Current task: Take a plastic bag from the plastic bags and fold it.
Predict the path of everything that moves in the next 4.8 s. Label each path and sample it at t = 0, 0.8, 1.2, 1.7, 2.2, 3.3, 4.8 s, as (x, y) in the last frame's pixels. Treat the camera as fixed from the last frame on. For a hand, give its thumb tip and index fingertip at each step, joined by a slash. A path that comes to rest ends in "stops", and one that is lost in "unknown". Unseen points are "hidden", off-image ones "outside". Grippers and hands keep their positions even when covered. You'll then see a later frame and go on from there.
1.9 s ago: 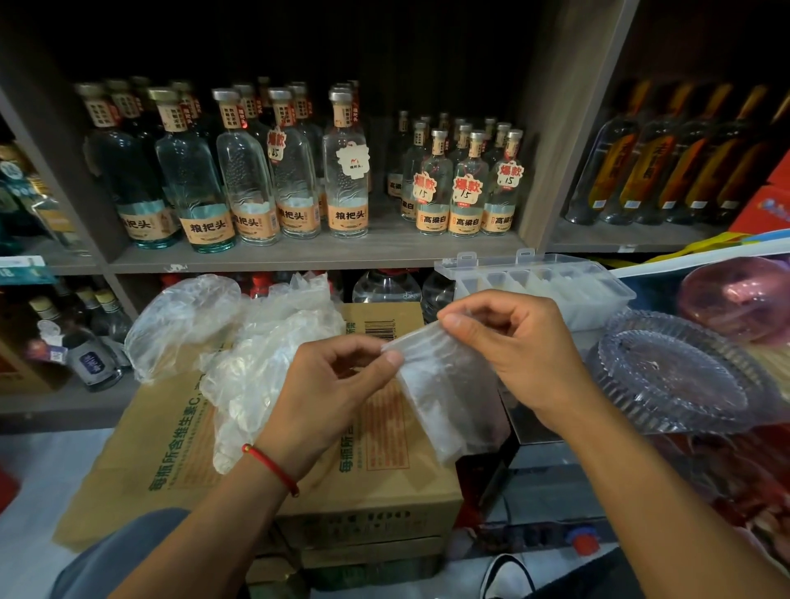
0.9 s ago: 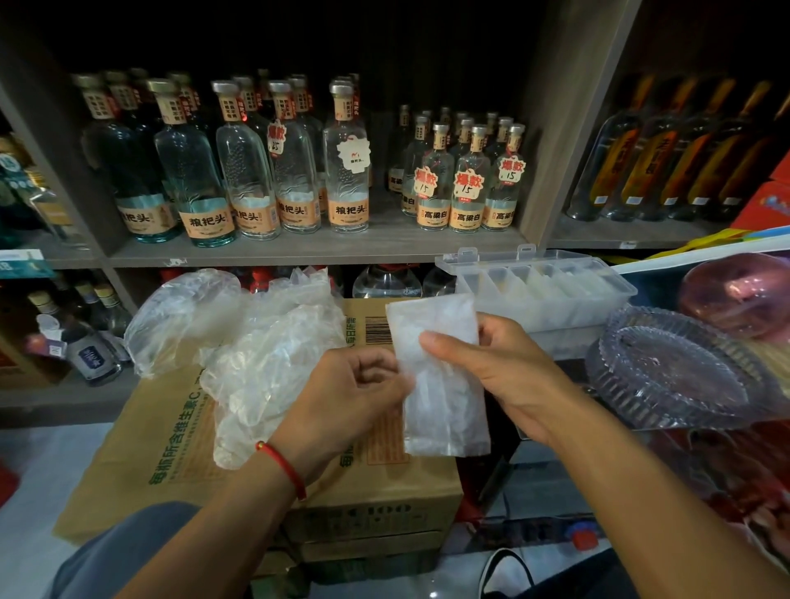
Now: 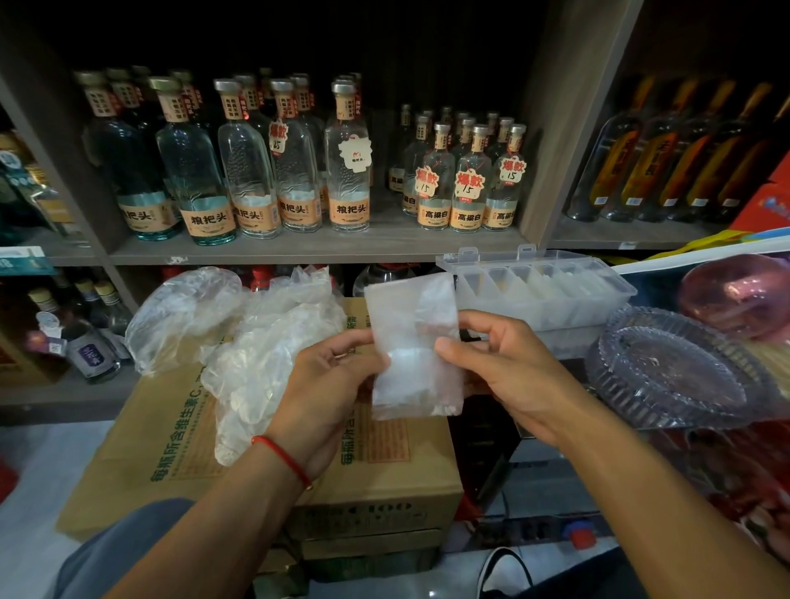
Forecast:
translucent plastic bag: (415, 346) (422, 371) (431, 354) (407, 352) (385, 342) (388, 345) (426, 381)
left hand: (387, 362)/(398, 343) (382, 352)/(396, 322) (412, 389)/(415, 361) (372, 321)/(382, 349) (347, 312)/(360, 336) (351, 312)/(364, 340) (405, 347)/(424, 357)
right hand: (438, 347)/(426, 325) (404, 371)/(415, 320) (414, 357)/(432, 302) (395, 319)/(420, 306) (396, 303)/(392, 330) (371, 320)/(379, 317) (414, 340)/(396, 312)

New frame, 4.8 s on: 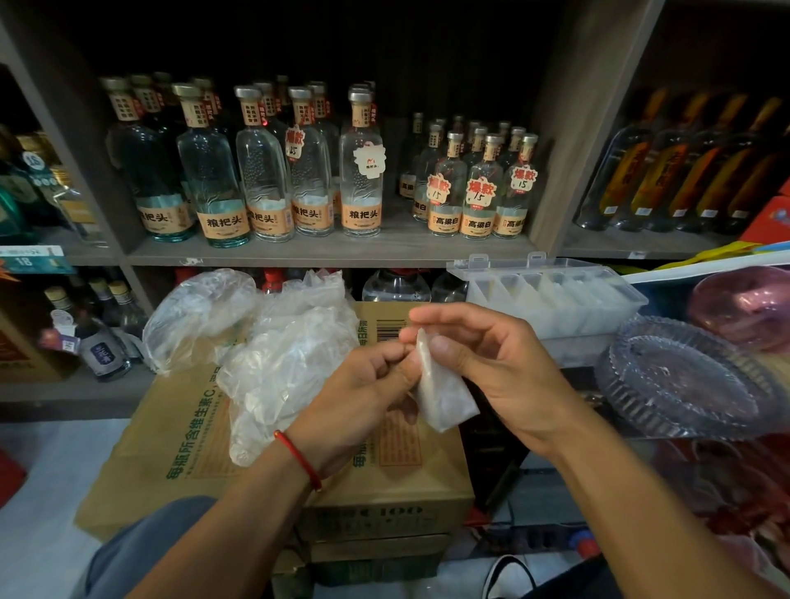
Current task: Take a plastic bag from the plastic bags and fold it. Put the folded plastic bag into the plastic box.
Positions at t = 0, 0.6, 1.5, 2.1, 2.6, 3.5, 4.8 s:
translucent plastic bag: (442, 385) (429, 364) (426, 353) (440, 353) (477, 366) (562, 275) (531, 294)
left hand: (422, 352)/(439, 362) (456, 399)/(466, 405) (400, 331)/(411, 355) (415, 325)/(427, 348) (452, 340)/(463, 357) (541, 266)/(536, 275) (514, 269)/(545, 279)
right hand: (432, 345)/(414, 317) (431, 329)/(425, 315) (417, 315)/(420, 351) (447, 318)/(439, 346) (468, 361)/(468, 356) (581, 282)/(576, 291) (545, 293)/(544, 297)

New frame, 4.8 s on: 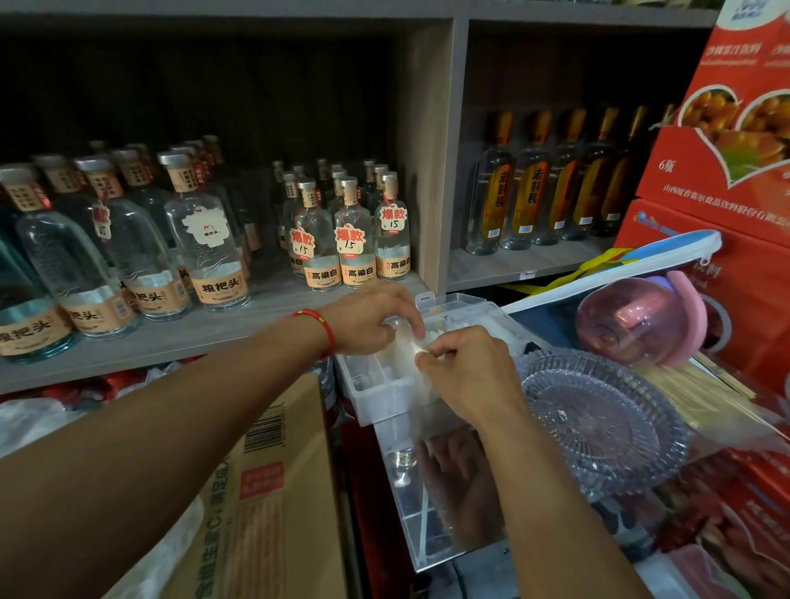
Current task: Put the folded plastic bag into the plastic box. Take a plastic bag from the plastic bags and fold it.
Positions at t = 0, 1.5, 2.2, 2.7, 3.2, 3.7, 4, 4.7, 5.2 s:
translucent plastic bag: hidden hidden (148, 477) (233, 432) (199, 432) (187, 454) (205, 471) (205, 550) (116, 467)
left hand: (387, 327)/(423, 332) (231, 362)/(267, 339) (81, 496)/(86, 438) (83, 571)/(139, 497) (180, 433)/(163, 413) (40, 423)/(65, 401) (159, 453)/(154, 455) (199, 459)/(200, 438) (62, 418)/(60, 420)
right hand: (419, 353)/(420, 356) (345, 380)/(330, 364) (190, 436)/(177, 430) (289, 377)/(262, 356) (192, 396)/(219, 325) (237, 408)/(222, 387) (245, 399)/(231, 390) (181, 406)/(217, 416) (188, 443)/(237, 392)

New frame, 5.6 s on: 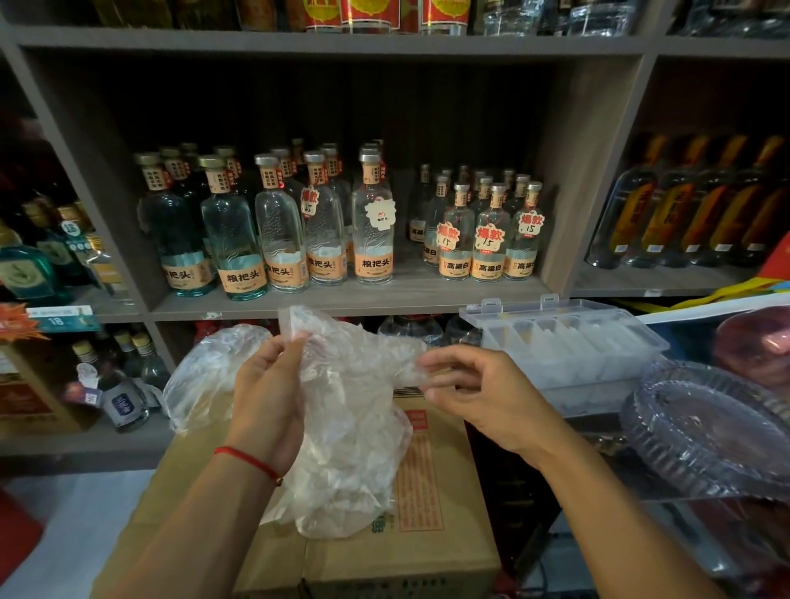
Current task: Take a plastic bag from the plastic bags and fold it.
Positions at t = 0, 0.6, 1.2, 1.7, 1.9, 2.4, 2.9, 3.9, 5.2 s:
translucent plastic bag: (348, 368) (357, 381) (367, 382) (366, 375) (362, 375) (365, 382) (381, 393) (405, 405) (385, 367)
left hand: (308, 333)/(316, 339) (296, 332)/(312, 341) (293, 334)/(307, 347) (281, 327)/(296, 345) (273, 324)/(290, 343) (295, 346)/(307, 358) (339, 395)/(348, 342) (373, 376)/(371, 373) (274, 323)/(290, 345)
right hand: (420, 399)/(418, 365) (467, 359)/(473, 371) (484, 364)/(478, 354) (508, 353)/(502, 335) (510, 347)/(503, 335) (404, 404)/(428, 325) (427, 361)/(430, 328) (402, 388)/(409, 366) (519, 330)/(513, 329)

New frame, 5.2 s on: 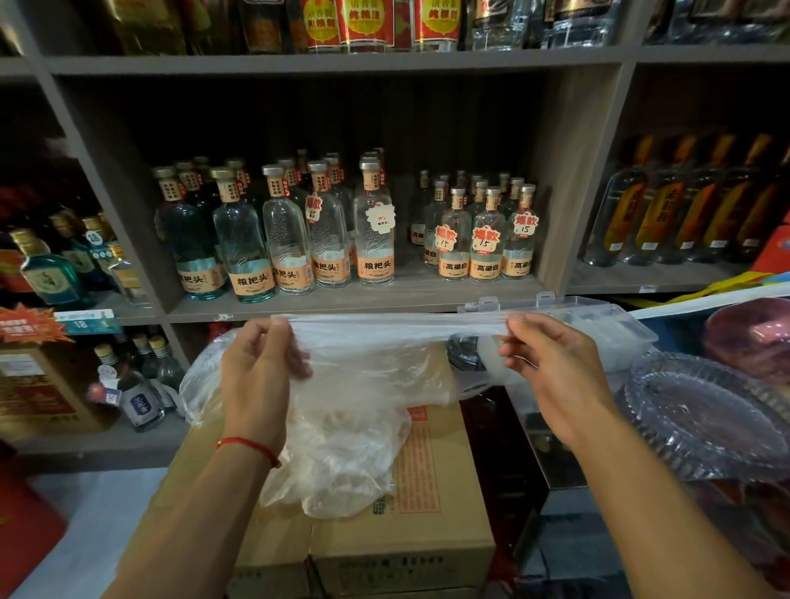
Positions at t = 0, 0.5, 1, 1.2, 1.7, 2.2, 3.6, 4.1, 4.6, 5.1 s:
translucent plastic bag: (383, 358) (390, 358) (381, 387) (404, 363) (412, 345) (407, 354) (417, 395) (413, 398) (409, 391) (441, 445)
left hand: (280, 318)/(295, 339) (318, 256)/(330, 273) (337, 267)/(330, 277) (293, 281)/(329, 311) (361, 355)/(350, 329) (354, 356)/(338, 312) (351, 345)/(354, 325) (345, 338)/(341, 376) (339, 326)/(352, 346) (403, 394)/(412, 364)
right hand: (508, 322)/(501, 321) (540, 290)/(528, 284) (414, 313)/(406, 327) (452, 292)/(439, 308) (479, 296)/(453, 320) (457, 331)/(473, 288) (459, 330)/(451, 353) (468, 320)/(491, 366) (480, 311)/(475, 348) (447, 339)/(447, 358)

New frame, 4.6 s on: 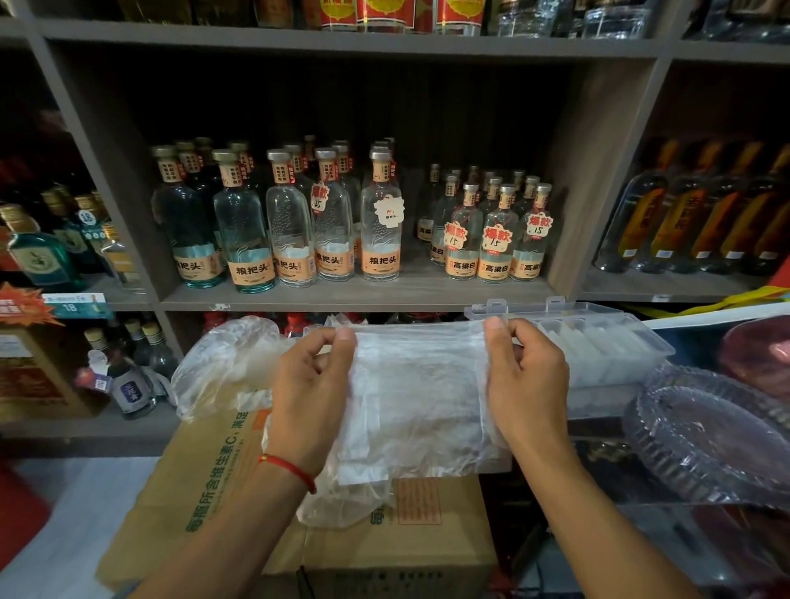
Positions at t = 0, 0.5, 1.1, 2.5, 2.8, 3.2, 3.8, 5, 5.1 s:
translucent plastic bag: (416, 399) (448, 458) (407, 395) (428, 415) (456, 411) (468, 429) (451, 420) (436, 386) (437, 407)
left hand: (344, 326)/(357, 347) (409, 401)/(420, 369) (356, 344)/(352, 333) (410, 391)/(412, 392) (414, 403)/(419, 391) (416, 392)/(421, 385) (405, 380)/(406, 363) (405, 392)/(409, 375) (406, 389)/(413, 374)
right hand: (495, 316)/(488, 356) (459, 345)/(457, 364) (457, 362)/(453, 335) (419, 394)/(416, 377) (460, 378)/(457, 371) (462, 371)/(463, 365) (431, 399)/(432, 387) (456, 387)/(442, 369) (464, 378)/(444, 367)

